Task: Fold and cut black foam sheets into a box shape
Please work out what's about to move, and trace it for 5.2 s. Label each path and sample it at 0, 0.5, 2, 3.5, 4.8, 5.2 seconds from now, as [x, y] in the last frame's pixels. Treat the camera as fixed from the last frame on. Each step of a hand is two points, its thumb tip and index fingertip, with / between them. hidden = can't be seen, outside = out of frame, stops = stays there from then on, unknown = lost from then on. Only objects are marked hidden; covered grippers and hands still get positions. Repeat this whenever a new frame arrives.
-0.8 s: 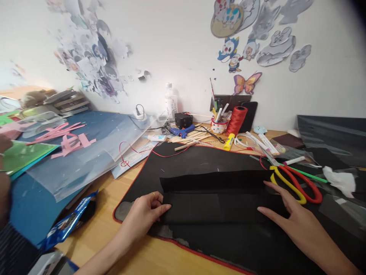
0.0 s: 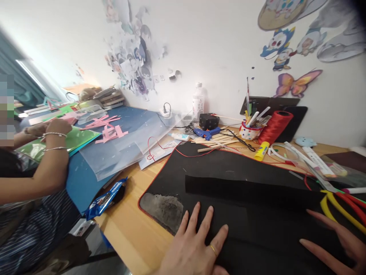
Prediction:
creased black foam sheet: [252, 215] [248, 208] [231, 190] [225, 182] [250, 190] [247, 190]
left hand: outside/[228, 225] [219, 238]/[221, 212] [188, 207]/[186, 182] [185, 204]/[190, 204] [204, 206]/[225, 213] [194, 210]/[214, 215]

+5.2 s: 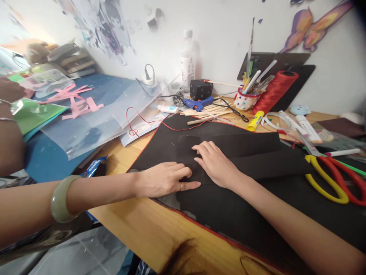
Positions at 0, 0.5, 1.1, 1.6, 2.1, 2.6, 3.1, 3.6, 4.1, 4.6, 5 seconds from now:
creased black foam sheet: [237, 160] [241, 160] [235, 158] [233, 157] [233, 158] [230, 161] [228, 160] [233, 163] [227, 163] stops
left hand: [182, 182]/[202, 185] [196, 190]/[197, 192] [207, 181]/[225, 170] [205, 189]/[225, 176] [205, 185]/[227, 168] [204, 184]/[227, 167] [209, 185]/[234, 185] [228, 197]/[230, 187] [203, 198]/[211, 184] [182, 201]/[195, 186] [180, 201]/[193, 186]
right hand: [197, 159]/[192, 151] [198, 158]/[192, 150] [189, 239]/[182, 186] [199, 197]/[197, 159] [227, 186]/[221, 158] [259, 177]/[253, 154] [254, 188]/[253, 163] [245, 219]/[236, 183] [283, 210]/[274, 184] [259, 213]/[255, 183] [234, 211]/[225, 185]

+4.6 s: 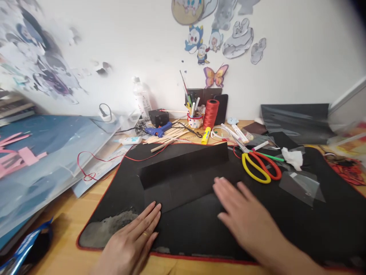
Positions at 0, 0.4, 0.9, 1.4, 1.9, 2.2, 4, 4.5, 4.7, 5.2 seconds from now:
creased black foam sheet: [188, 180] [188, 178] [188, 179] [189, 176] [209, 191] [215, 195] [227, 224] [231, 237] [228, 235] [215, 237]
left hand: [154, 236]/[164, 214] [152, 237]/[162, 215] [144, 241]/[153, 219] [190, 203]/[191, 197] [201, 180]/[201, 178] [204, 183]/[204, 185] [217, 265]/[209, 219] [221, 265]/[212, 227] [202, 245]/[202, 215] [185, 197]/[187, 188]
right hand: [221, 216]/[212, 190] [201, 224]/[190, 201] [241, 197]/[232, 180] [214, 193]/[203, 187] [221, 181]/[214, 177] [235, 186]/[229, 183] outside/[234, 258] [267, 272]/[241, 249] [247, 271]/[229, 250] outside/[221, 245]

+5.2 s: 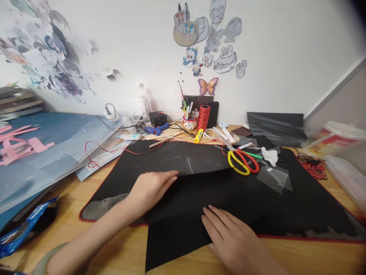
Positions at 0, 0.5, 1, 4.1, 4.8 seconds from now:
creased black foam sheet: [197, 210] [193, 191] [191, 181] [187, 178] [187, 180]
left hand: [174, 179]/[178, 174] [161, 175]/[167, 170] [140, 194]/[146, 188] unknown
right hand: [207, 235]/[202, 218] [200, 214]/[205, 210] [175, 184]/[180, 189] [172, 186]/[180, 190] [173, 188]/[181, 191]

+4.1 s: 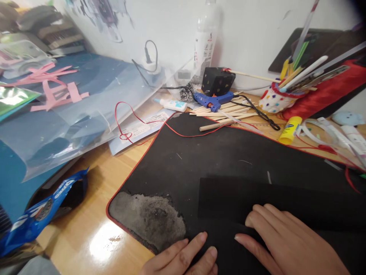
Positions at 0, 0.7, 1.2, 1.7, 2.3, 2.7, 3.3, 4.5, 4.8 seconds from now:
creased black foam sheet: [280, 229] [276, 228] [296, 245] [308, 257] [305, 253] [303, 254] [282, 243] [285, 256] [291, 257]
right hand: [244, 230]/[250, 234] [243, 230]/[251, 235] [244, 231]/[253, 235] [239, 228]/[251, 232] [240, 228]/[248, 230] [246, 231]/[251, 199] [341, 223]/outside outside/[289, 225] outside

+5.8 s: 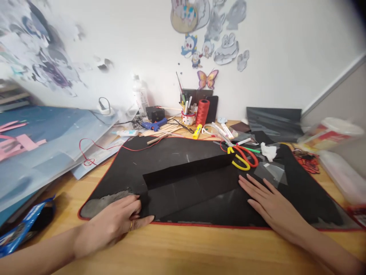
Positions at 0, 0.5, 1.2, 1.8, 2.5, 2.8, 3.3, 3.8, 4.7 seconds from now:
creased black foam sheet: [193, 189] [188, 181] [190, 191] [184, 189] [188, 179] [186, 178] [187, 194] [183, 187] [179, 190]
left hand: [136, 217]/[157, 217] [175, 175]/[182, 157] [170, 163]/[167, 163] [170, 156]/[167, 158] [174, 147]/[177, 150] [177, 160]/[186, 158] [164, 189]/[186, 184] [168, 191]/[184, 182] [147, 190]/[156, 184]
right hand: [247, 203]/[238, 182] [204, 193]/[196, 171] [226, 213]/[216, 209] [217, 211]/[207, 207] [187, 220]/[183, 204] [217, 183]/[207, 175] [207, 206]/[194, 198] [189, 199]/[185, 169] [188, 209]/[184, 189]

